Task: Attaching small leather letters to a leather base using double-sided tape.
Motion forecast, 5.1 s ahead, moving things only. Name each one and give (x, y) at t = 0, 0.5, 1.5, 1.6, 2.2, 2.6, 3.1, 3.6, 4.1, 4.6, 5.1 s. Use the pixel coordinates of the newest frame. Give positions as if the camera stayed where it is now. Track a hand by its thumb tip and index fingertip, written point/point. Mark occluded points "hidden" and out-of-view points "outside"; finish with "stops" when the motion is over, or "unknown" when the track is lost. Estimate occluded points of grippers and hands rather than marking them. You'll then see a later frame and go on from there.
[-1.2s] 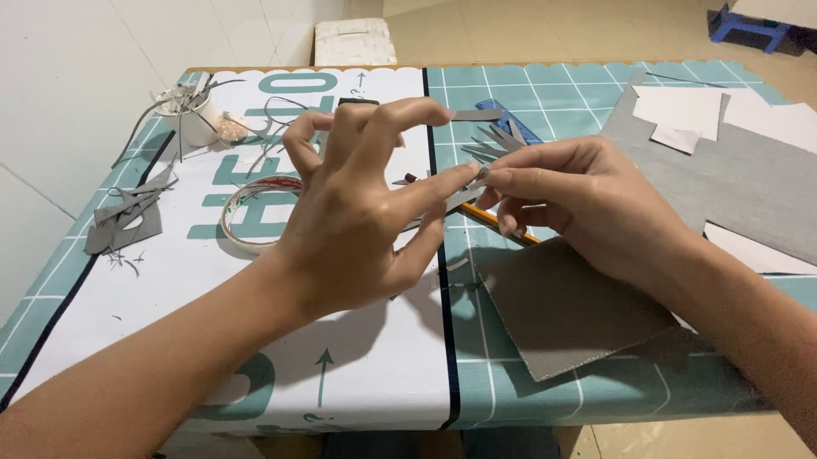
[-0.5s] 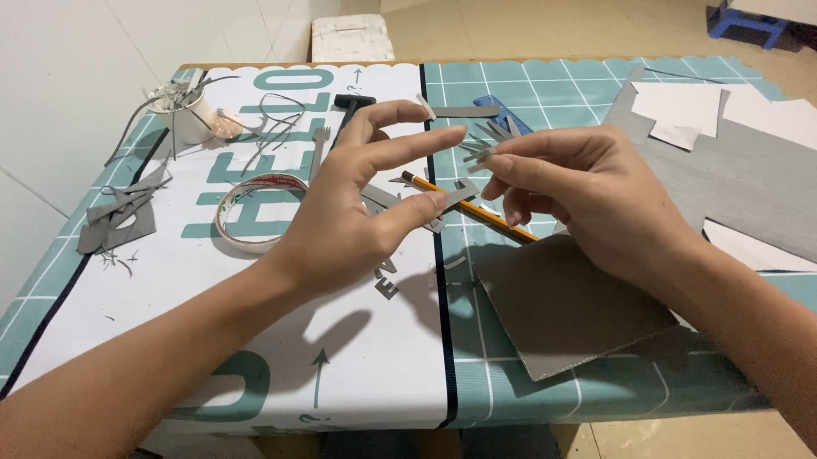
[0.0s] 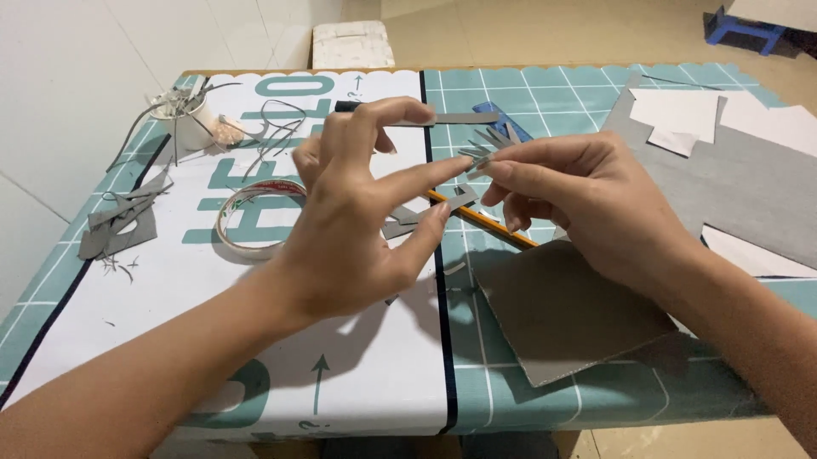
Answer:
small grey leather letter with tape backing: (479, 163) (470, 187) (465, 206) (465, 206) (484, 217) (494, 235) (497, 209) (471, 164) (478, 177) (472, 179) (469, 181)
left hand: (443, 210)/(467, 166) (457, 166)/(437, 187) (441, 209)/(471, 197) (442, 211)/(475, 200) (431, 207)/(477, 208) (439, 211)/(495, 221) (444, 205)/(489, 196) (438, 195)/(460, 170) (448, 212)/(467, 187) (447, 217)/(468, 192) (451, 206)/(462, 188)
right hand: (496, 170)/(480, 177) (489, 188)/(475, 205) (478, 210)/(469, 221) (479, 210)/(468, 218) (496, 216)/(484, 226) (508, 225)/(486, 232) (513, 210)/(504, 220) (480, 192)/(479, 159) (484, 189)/(479, 186) (479, 179)/(480, 198) (473, 186)/(472, 200)

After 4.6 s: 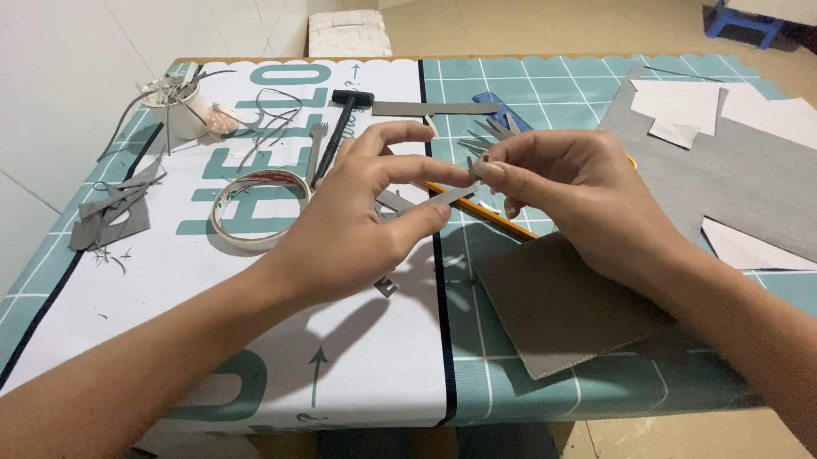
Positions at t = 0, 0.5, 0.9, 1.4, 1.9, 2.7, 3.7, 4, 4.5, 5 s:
small grey leather letter with tape backing: (475, 167) (472, 169) (458, 178) (458, 189) (468, 184) (462, 188) (436, 199) (437, 196) (437, 191) (445, 180)
left hand: (449, 206)/(471, 181) (454, 195)/(465, 177) (450, 192)/(450, 185) (452, 204)/(460, 200) (439, 210)/(463, 200) (431, 210)/(469, 186) (431, 191)/(442, 206) (428, 188)/(434, 201) (429, 184)/(433, 209) (433, 175)/(433, 180)
right hand: (482, 167)/(483, 187) (476, 174)/(475, 189) (478, 173)/(463, 170) (468, 189)/(462, 196) (472, 168)/(465, 201) (473, 193)/(471, 183) (444, 231)/(442, 217) (446, 235)/(440, 219) (431, 205)/(485, 151) (481, 165)/(464, 139)

